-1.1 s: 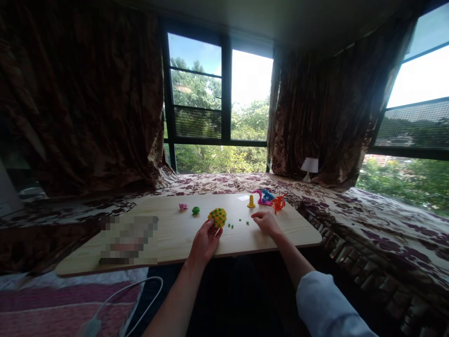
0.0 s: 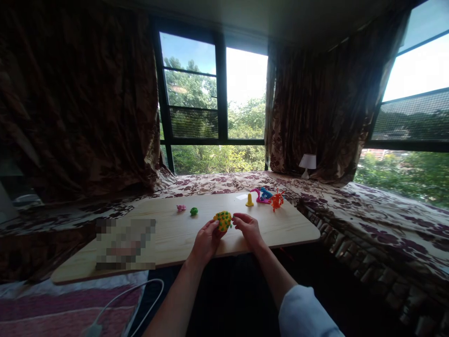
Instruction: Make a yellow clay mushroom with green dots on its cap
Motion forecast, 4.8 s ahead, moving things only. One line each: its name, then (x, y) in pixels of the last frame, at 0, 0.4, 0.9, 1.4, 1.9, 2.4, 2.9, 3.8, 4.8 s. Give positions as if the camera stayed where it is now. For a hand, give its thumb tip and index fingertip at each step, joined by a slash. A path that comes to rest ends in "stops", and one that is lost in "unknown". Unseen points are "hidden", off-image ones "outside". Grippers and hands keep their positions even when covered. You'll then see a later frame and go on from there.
left hand: (220, 222)/(220, 218) (220, 223)/(221, 218) (220, 224)/(221, 218) (220, 223)/(221, 218) (220, 223)/(220, 218) (221, 222)/(223, 218) (213, 223)/(210, 219) (216, 224)/(215, 219) (218, 224)/(218, 219)
right hand: (235, 218)/(233, 215) (234, 220)/(232, 219) (234, 219)/(232, 218) (233, 220)/(230, 220) (234, 219)/(229, 222) (234, 220)/(231, 224) (235, 221)/(233, 220) (237, 218)/(235, 215) (235, 220)/(233, 219)

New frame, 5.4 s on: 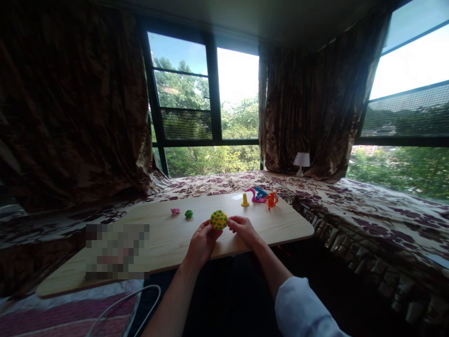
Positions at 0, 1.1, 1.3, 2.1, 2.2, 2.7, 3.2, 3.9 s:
right hand: (229, 221)/(226, 222) (229, 220)/(225, 222) (228, 223)/(225, 221) (236, 218)/(235, 219) (234, 219)/(233, 219) (231, 219)/(229, 220) (227, 224)/(224, 225) (229, 221)/(228, 223)

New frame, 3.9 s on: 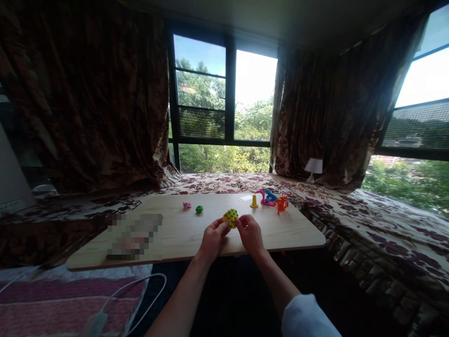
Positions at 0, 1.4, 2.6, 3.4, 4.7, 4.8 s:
yellow clay mushroom cap with green dots: (231, 218) (226, 217) (212, 213) (225, 213) stops
left hand: (229, 222)/(228, 218) (224, 223)/(221, 217) (212, 220)/(210, 216) (225, 220)/(221, 216) stops
right hand: (240, 220)/(239, 222) (243, 217)/(242, 212) (231, 222)/(230, 224) (235, 218)/(233, 217) stops

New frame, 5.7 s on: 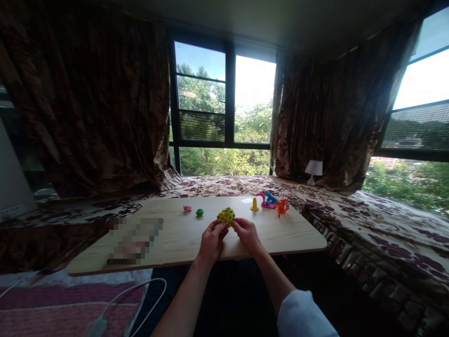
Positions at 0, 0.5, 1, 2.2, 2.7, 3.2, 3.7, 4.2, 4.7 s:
yellow clay mushroom cap with green dots: (226, 217) (226, 217) (228, 217) (227, 218) (230, 223) (230, 224) (231, 222) (225, 219) (213, 215)
left hand: (225, 224)/(222, 219) (225, 224)/(222, 220) (226, 225)/(224, 220) (226, 225)/(224, 220) (222, 222)/(224, 220) (223, 222)/(225, 219) (225, 224)/(226, 220) (220, 220)/(215, 212) (207, 215)/(208, 208)
right hand: (233, 222)/(231, 222) (234, 223)/(231, 224) (235, 223)/(232, 226) (235, 224)/(232, 226) (239, 224)/(236, 226) (239, 222)/(235, 226) (241, 220)/(237, 224) (253, 211)/(250, 209) unknown

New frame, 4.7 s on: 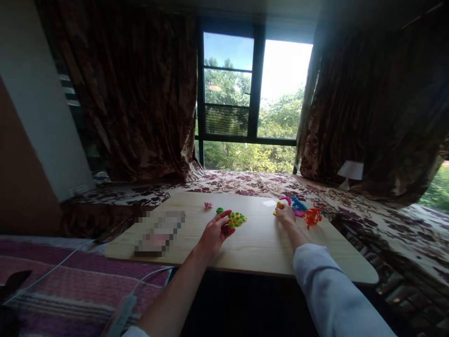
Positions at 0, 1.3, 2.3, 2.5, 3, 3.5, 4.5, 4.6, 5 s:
yellow clay mushroom cap with green dots: (236, 220) (200, 218) (237, 227) (241, 225) (228, 224) (228, 224) (233, 225) stops
left hand: (230, 219)/(231, 211) (200, 222)/(200, 224) (233, 241)/(230, 231) (226, 232)/(227, 229) (225, 232)/(224, 228) (227, 234)/(222, 230) (233, 236)/(229, 232) stops

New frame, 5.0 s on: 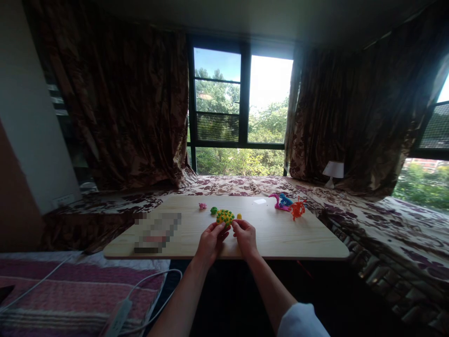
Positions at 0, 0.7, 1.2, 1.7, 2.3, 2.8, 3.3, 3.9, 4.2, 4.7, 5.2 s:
left hand: (225, 226)/(222, 223) (226, 226)/(223, 222) (225, 226)/(222, 222) (223, 226)/(220, 223) (224, 227)/(223, 223) (222, 226)/(220, 223) (218, 223)/(220, 220) (217, 223)/(220, 220) (215, 223)/(217, 221) (219, 225)/(220, 222) (219, 224)/(221, 222)

